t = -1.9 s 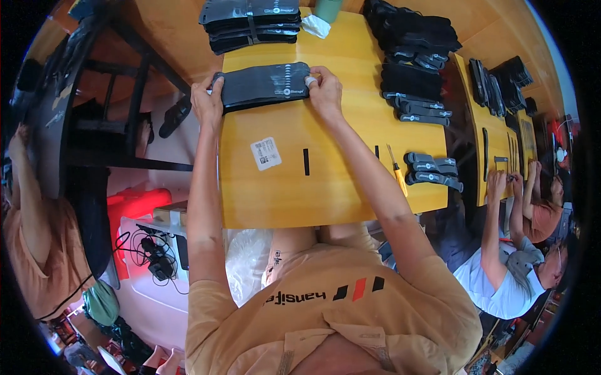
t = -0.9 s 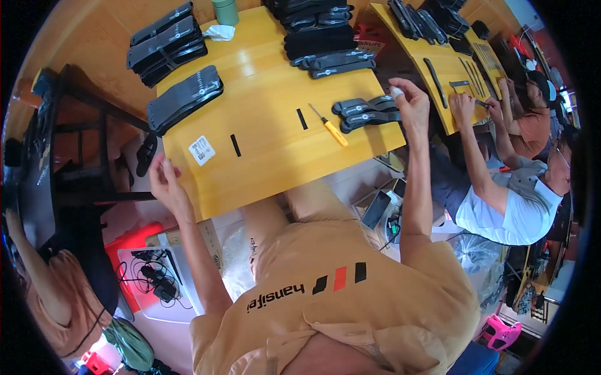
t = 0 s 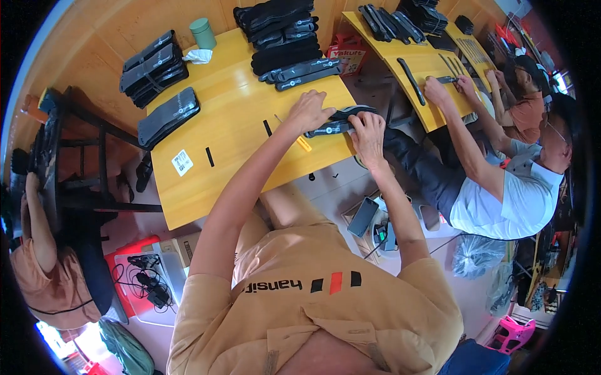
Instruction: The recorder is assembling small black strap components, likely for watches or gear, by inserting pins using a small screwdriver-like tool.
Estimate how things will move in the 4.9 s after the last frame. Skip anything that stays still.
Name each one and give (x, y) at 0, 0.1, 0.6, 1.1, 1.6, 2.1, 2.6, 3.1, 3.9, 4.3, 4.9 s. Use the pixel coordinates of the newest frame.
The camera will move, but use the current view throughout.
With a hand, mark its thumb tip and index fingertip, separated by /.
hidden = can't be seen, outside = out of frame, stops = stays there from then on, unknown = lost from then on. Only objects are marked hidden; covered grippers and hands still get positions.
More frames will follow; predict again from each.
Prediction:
bunch of gray strap bundles: (347, 115) (346, 114) (352, 104) (361, 109) (353, 131) (373, 126) (345, 115) (353, 125) (337, 127) stops
narrow wavy stack of gray straps: (333, 128) (334, 128) (342, 115) (342, 106) (303, 132) (190, 160) (210, 184) (213, 190) (194, 190) (187, 209) (188, 181)
yellow-handled screwdriver: (299, 139) (299, 139) (299, 139) (299, 139) (299, 139) (299, 139) (299, 139) (299, 139) (293, 132) (286, 126) (254, 187)
left hand: (331, 111)/(322, 97) (334, 115)/(325, 101) (336, 113)/(328, 99) (338, 124)/(336, 110) (310, 154)/(309, 149) (201, 184)/(206, 177) (209, 196)/(227, 186) (212, 203)/(231, 193) (200, 201)/(204, 182) (197, 215)/(194, 193) (216, 182)/(209, 172)
right hand: (357, 132)/(352, 118) (357, 132)/(352, 117) (364, 129)/(366, 112) (347, 120)/(345, 111) (344, 151)/(339, 133) (370, 150)/(373, 127) (353, 126)/(364, 107) (344, 129)/(372, 113) (306, 137)/(303, 123) (290, 135)/(284, 125) (237, 200)/(233, 178)

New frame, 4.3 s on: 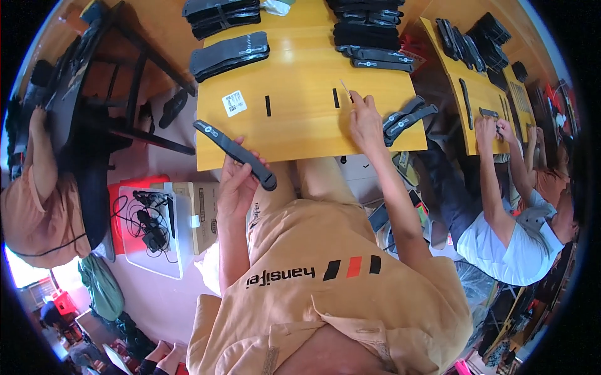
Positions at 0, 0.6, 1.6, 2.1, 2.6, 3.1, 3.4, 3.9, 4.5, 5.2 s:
narrow wavy stack of gray straps: (235, 152) (252, 120) (241, 133) (221, 98) (234, 111) (236, 114) (231, 113) (254, 111) (240, 117) (243, 142)
yellow-handled screwdriver: (352, 101) (314, 150) (341, 136) hidden hidden hidden hidden hidden hidden hidden
left hand: (244, 161)/(243, 138) (278, 132)/(272, 120) (229, 172)/(257, 168) (218, 123)/(238, 124) (231, 135)/(250, 138) (234, 137)/(253, 138) (235, 135)/(254, 130) (280, 126)/(283, 113) (303, 123)/(286, 106) (307, 122)/(295, 108)
right hand: (354, 111)/(352, 99) (296, 157)/(297, 134) (318, 146)/(310, 131) (241, 280)/(236, 273) (231, 270)/(231, 262) (236, 264)/(240, 257) (261, 225)/(258, 221) (328, 158)/(308, 133) (336, 152)/(319, 117) (334, 141)/(320, 105)

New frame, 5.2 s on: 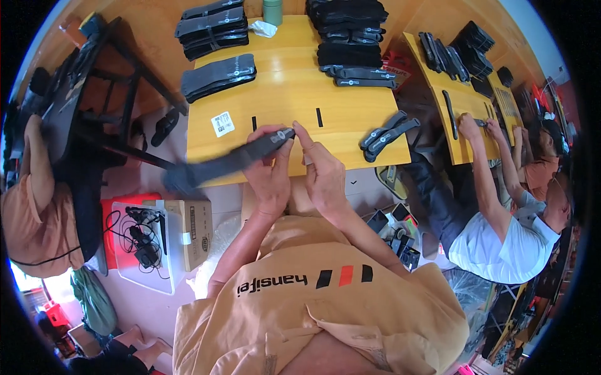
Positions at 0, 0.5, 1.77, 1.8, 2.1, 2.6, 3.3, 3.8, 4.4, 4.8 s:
narrow wavy stack of gray straps: (230, 161) (224, 131) (242, 124) (243, 124) (263, 132) (284, 143) (300, 156) (294, 213) (192, 161) (202, 151)
yellow-handled screwdriver: hidden (304, 155) hidden hidden (324, 152) (313, 177) (323, 179) (426, 159) (422, 139) (419, 127)
single gray strap with buckle: hidden hidden hidden hidden hidden hidden hidden (391, 151) (389, 94) (379, 117)
left hand: (289, 141)/(278, 129) (274, 135)/(264, 121) (291, 151)/(290, 140) (293, 155)/(292, 145) (290, 162)/(297, 150) (299, 174)/(304, 179) (309, 191)/(312, 198) (251, 245)/(257, 250) (214, 179)/(214, 173) (221, 173)/(209, 165)
right hand: (316, 159)/(301, 125) (306, 158)/(289, 130) (323, 161)/(297, 143) (325, 162)/(298, 146) (332, 159)/(307, 144) (304, 186)/(306, 177) (315, 189)/(318, 197) (460, 122)/(454, 125) (413, 119)/(413, 119) (406, 120)/(407, 115)

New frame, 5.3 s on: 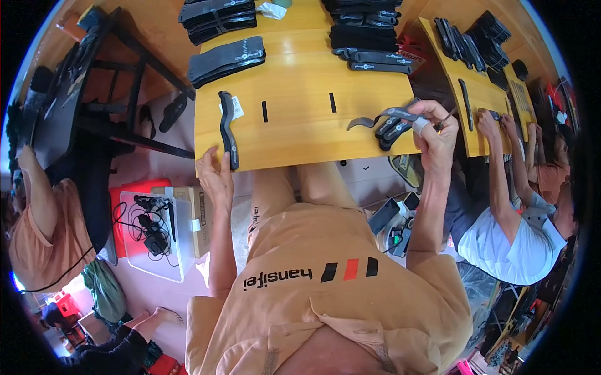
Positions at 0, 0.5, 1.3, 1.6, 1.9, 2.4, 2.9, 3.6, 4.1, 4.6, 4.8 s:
narrow wavy stack of gray straps: (227, 130) (227, 130) (227, 130) (227, 130) (227, 130) (227, 130) (227, 130) (227, 130) (227, 130) (222, 142) (238, 143)
yellow-handled screwdriver: (439, 126) (367, 131) (345, 88) (343, 88) (341, 88) (341, 86) (341, 87) (342, 86) (356, 91) (323, 153) (290, 169)
single gray strap with buckle: (387, 113) (316, 144) (300, 95) (301, 95) (301, 96) (298, 100) (296, 98) stops
left hand: (226, 155)/(217, 148) (309, 155)/(309, 152) (288, 95)/(281, 99) (287, 96)/(278, 101) (286, 98)/(278, 103) (273, 103)/(267, 107) (261, 101)/(257, 105) (260, 104)/(247, 103) (239, 106)/(230, 101) (225, 137)/(224, 139) (247, 135)/(245, 135)
right hand: (417, 122)/(412, 109) (343, 141)/(344, 137) (333, 94)/(333, 93) (332, 94)/(333, 93) (333, 94)/(333, 93) (330, 96)/(336, 94) (331, 96)/(336, 94) (330, 95)/(336, 93) (348, 92)/(346, 90) (308, 156)/(307, 150) (278, 170)/(279, 148)

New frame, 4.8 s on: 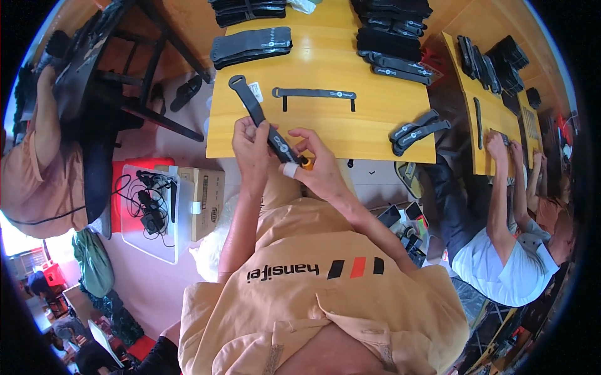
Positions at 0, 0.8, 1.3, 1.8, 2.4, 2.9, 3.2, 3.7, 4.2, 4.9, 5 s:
narrow wavy stack of gray straps: (264, 125) (259, 116) (253, 112) (245, 113) (244, 114) (247, 115) (249, 116) (251, 120) (259, 104) (272, 108) (276, 106)
yellow-handled screwdriver: (304, 161) (328, 158) (326, 159) (338, 178) (334, 179) (334, 181) (334, 182) (335, 181) (328, 165) (334, 171) (335, 172)
left hand: (265, 121)/(262, 121) (292, 126)/(285, 117) (294, 132)/(288, 115) (300, 138)/(287, 119) (297, 136)/(285, 118) (295, 135)/(283, 117) (295, 134)/(281, 117) (302, 138)/(290, 125) (295, 132)/(289, 120) (306, 136)/(304, 132) (308, 137)/(306, 134)
right hand: (292, 160)/(296, 138) (332, 161)/(323, 136) (331, 166)/(320, 133) (332, 164)/(320, 134) (329, 165)/(318, 132) (330, 163)/(316, 131) (330, 166)/(317, 132) (330, 165)/(317, 134) (337, 162)/(316, 129) (336, 163)/(320, 132) (330, 164)/(318, 135)

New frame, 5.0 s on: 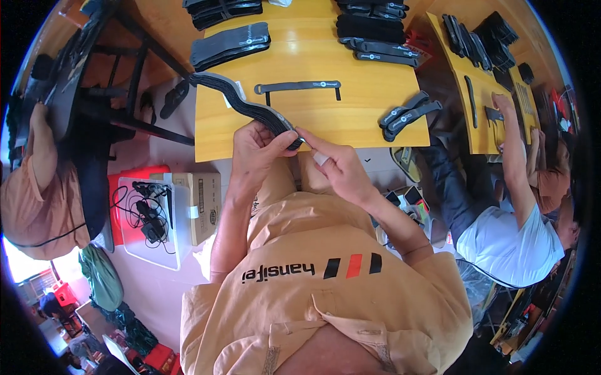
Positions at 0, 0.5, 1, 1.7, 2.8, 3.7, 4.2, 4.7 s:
narrow wavy stack of gray straps: (244, 106) (253, 109) (251, 106) (281, 112) (320, 174) (221, 120) stops
yellow-handled screwdriver: (321, 165) (326, 169) (337, 170) (332, 156) (390, 177) (390, 151) (390, 136) (358, 150)
single gray strap with buckle: hidden hidden hidden hidden (373, 140) (392, 73) (331, 111) (297, 141)
left hand: (291, 132)/(289, 129) (293, 135)/(293, 132) (295, 136)/(294, 130) (300, 150)/(304, 139) (281, 207)/(296, 196) (235, 142)/(227, 137) (289, 162)/(288, 157) (297, 127)/(317, 132)
right hand: (317, 156)/(301, 128) (322, 156)/(303, 131) (322, 154)/(303, 128) (314, 163)/(313, 155) (416, 109)/(410, 131) (420, 109)/(420, 99) (377, 123)/(376, 111) (338, 142)/(334, 138)

